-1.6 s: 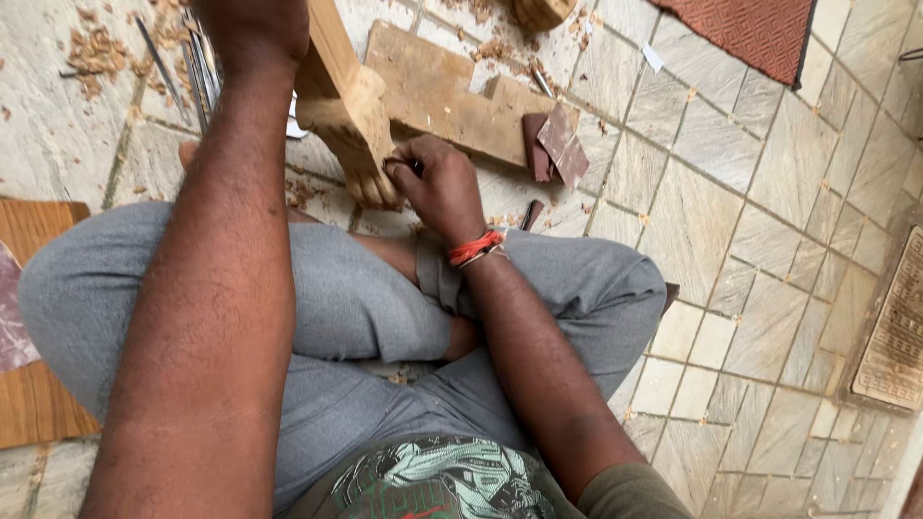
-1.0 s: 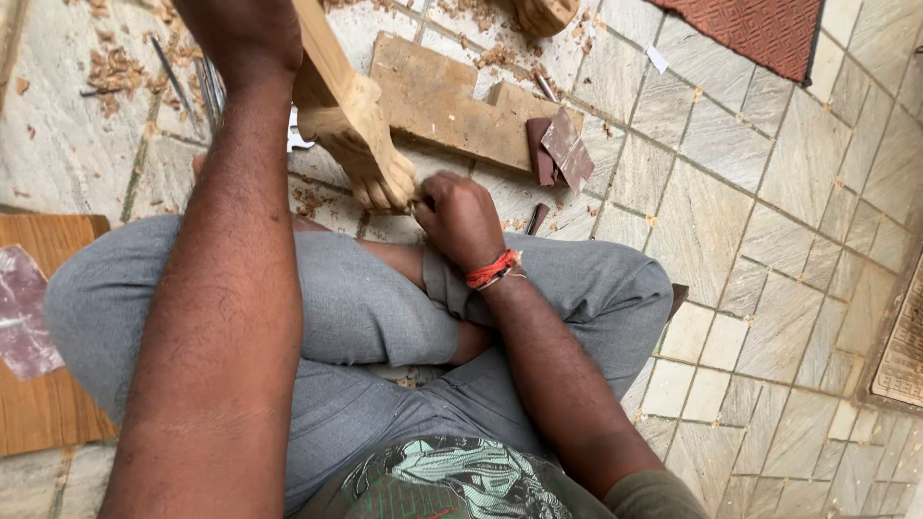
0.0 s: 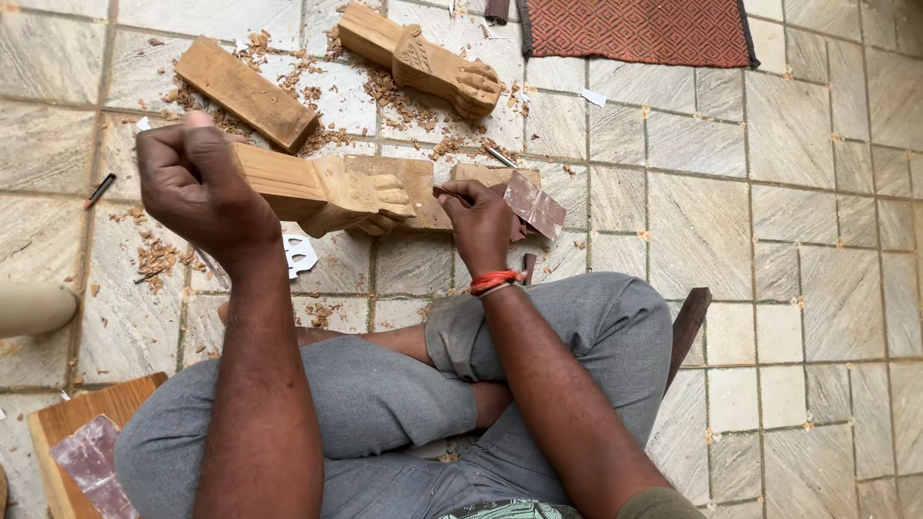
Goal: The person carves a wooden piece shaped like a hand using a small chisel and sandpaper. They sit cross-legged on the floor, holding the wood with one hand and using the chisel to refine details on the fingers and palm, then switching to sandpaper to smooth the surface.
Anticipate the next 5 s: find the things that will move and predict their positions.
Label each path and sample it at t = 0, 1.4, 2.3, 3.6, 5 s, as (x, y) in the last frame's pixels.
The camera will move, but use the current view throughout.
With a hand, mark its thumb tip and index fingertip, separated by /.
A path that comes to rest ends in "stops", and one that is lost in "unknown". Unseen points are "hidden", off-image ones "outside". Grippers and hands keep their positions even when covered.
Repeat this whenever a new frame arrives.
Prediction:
carved wooden paw-shaped leg: (306, 187) (337, 195) (338, 195) (307, 177) (310, 166)
small folded sandpaper piece: (440, 192) (404, 193) (415, 205) (426, 214) (417, 179)
left hand: (197, 124)/(214, 148) (288, 176)/(299, 171) (279, 168)/(295, 166) (224, 132)/(216, 110) (252, 118)/(232, 115)
right hand: (443, 195)/(442, 186) (411, 201)/(403, 191) (419, 205)/(413, 194) (422, 198)/(423, 199) (405, 168)/(408, 181)

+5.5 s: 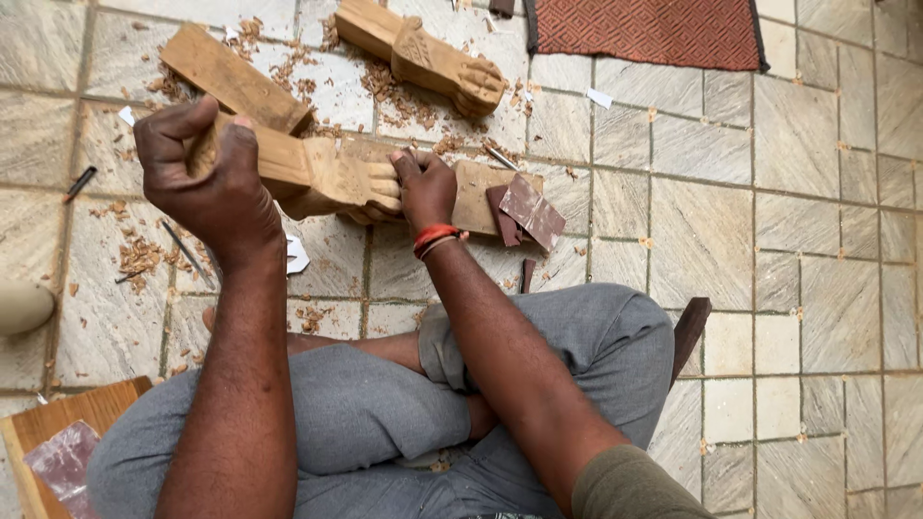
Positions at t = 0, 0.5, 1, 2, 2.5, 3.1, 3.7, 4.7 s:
carved wooden paw-shaped leg: (303, 169) (304, 162) (308, 159) (310, 152) (310, 152) (299, 151) (295, 158) (289, 154)
small folded sandpaper piece: (405, 156) (410, 172) (403, 154) (404, 165) (400, 175) (395, 178) (404, 196) (412, 188)
left hand: (236, 119)/(216, 112) (253, 113)/(230, 112) (260, 114)/(242, 116) (263, 114)/(244, 105) (261, 97)/(245, 94) (262, 96)/(243, 91) (249, 96)/(231, 92) (235, 108)/(213, 99)
right hand: (398, 155)/(400, 167) (404, 165)/(404, 179) (395, 157)/(400, 170) (399, 166)/(409, 185) (407, 178)/(407, 173) (398, 179)/(398, 175) (407, 196)/(405, 191) (412, 180)/(416, 181)

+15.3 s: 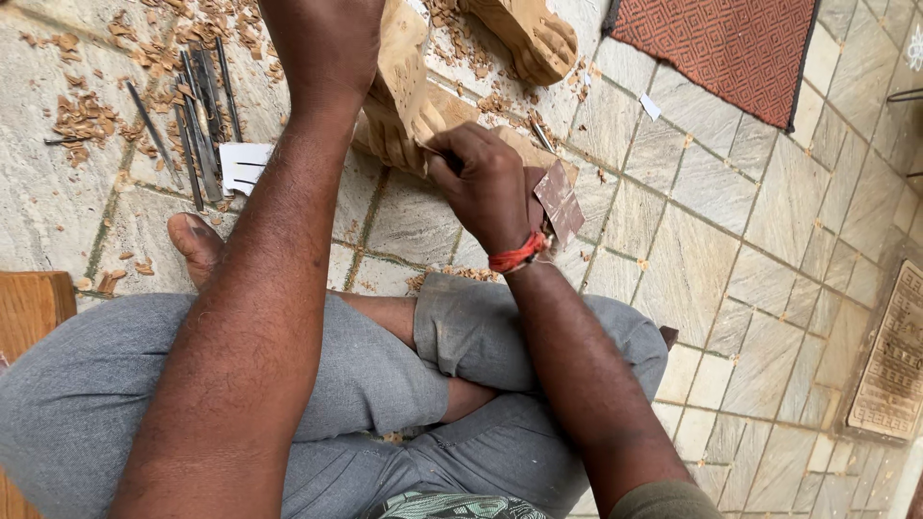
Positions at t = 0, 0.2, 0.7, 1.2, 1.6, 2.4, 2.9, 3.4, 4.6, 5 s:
carved wooden paw-shaped leg: hidden (394, 75) (401, 78) (393, 65) (392, 36) (392, 37) (369, 57) (354, 159) (455, 189) (458, 186)
small folded sandpaper piece: (430, 148) (454, 146) (427, 125) (425, 120) (448, 121) (470, 137) (477, 209) (480, 264) (480, 264) hidden
dark maroon folded sandpaper: (534, 196) (534, 196) (534, 196) (534, 196) (534, 196) (534, 196) (534, 196) (535, 177) (515, 141) (499, 133)
right hand: (438, 148)/(435, 150) (460, 151)/(463, 151) (437, 131)/(436, 125) (438, 136)/(421, 114) (436, 144)/(435, 106) (469, 170)/(452, 122) (463, 208)/(461, 209) (534, 191)/(533, 188) (510, 144)/(511, 133) (494, 136)/(498, 130)

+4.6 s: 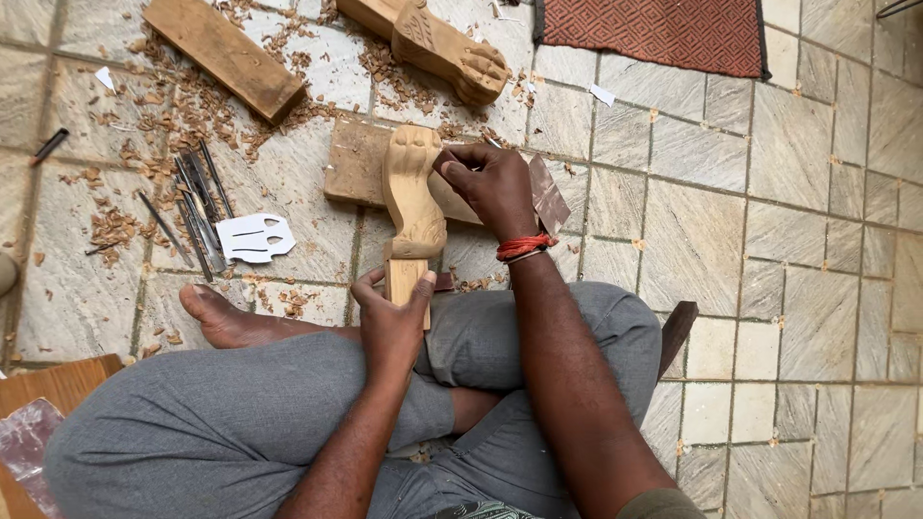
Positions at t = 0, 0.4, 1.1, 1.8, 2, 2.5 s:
dark maroon folded sandpaper: (444, 163) (425, 161) (426, 176) (428, 176) (430, 175) (423, 170)
right hand: (447, 167)/(449, 156) (430, 164)/(433, 157) (436, 171)/(437, 170) (437, 173)/(439, 172) (436, 168)/(437, 167) (429, 164)/(432, 159)

